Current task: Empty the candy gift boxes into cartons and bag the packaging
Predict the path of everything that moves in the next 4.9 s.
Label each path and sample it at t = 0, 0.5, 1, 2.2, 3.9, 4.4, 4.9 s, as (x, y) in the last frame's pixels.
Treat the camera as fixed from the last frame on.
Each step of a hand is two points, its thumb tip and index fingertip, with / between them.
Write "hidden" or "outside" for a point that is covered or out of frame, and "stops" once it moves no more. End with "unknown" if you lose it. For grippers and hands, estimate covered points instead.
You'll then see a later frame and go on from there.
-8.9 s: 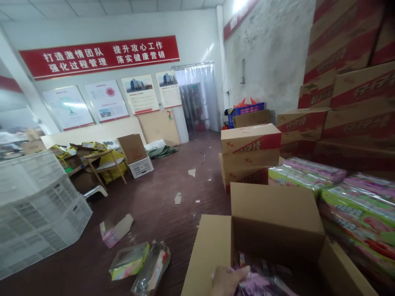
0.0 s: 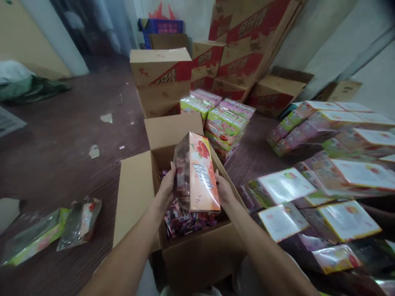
orange pomegranate candy box: (196, 173) (199, 166) (210, 173) (198, 210) (244, 230) (270, 233) hidden

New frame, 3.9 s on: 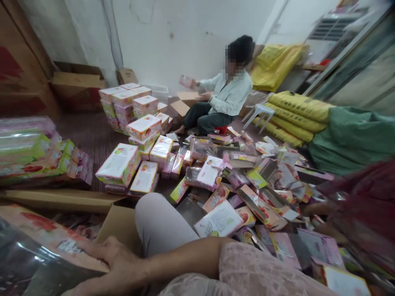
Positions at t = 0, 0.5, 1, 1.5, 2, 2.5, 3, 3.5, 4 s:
orange pomegranate candy box: (43, 251) (59, 227) (232, 156) (235, 163) (235, 163) hidden hidden hidden hidden
pink and yellow grapefruit candy box: (144, 178) (144, 178) (144, 178) (144, 178) (119, 193) (40, 240) outside outside outside
right hand: outside/(76, 250) (104, 236)/(114, 205) (207, 165)/(215, 155) (134, 181)/(151, 172) unknown

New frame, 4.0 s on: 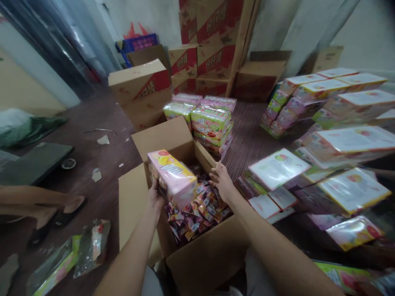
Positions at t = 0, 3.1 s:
green and pink peach candy box: (276, 173) (194, 208)
left hand: (159, 176)/(162, 171) (192, 207)/(194, 198)
right hand: (215, 166)/(211, 167) (209, 192)/(204, 191)

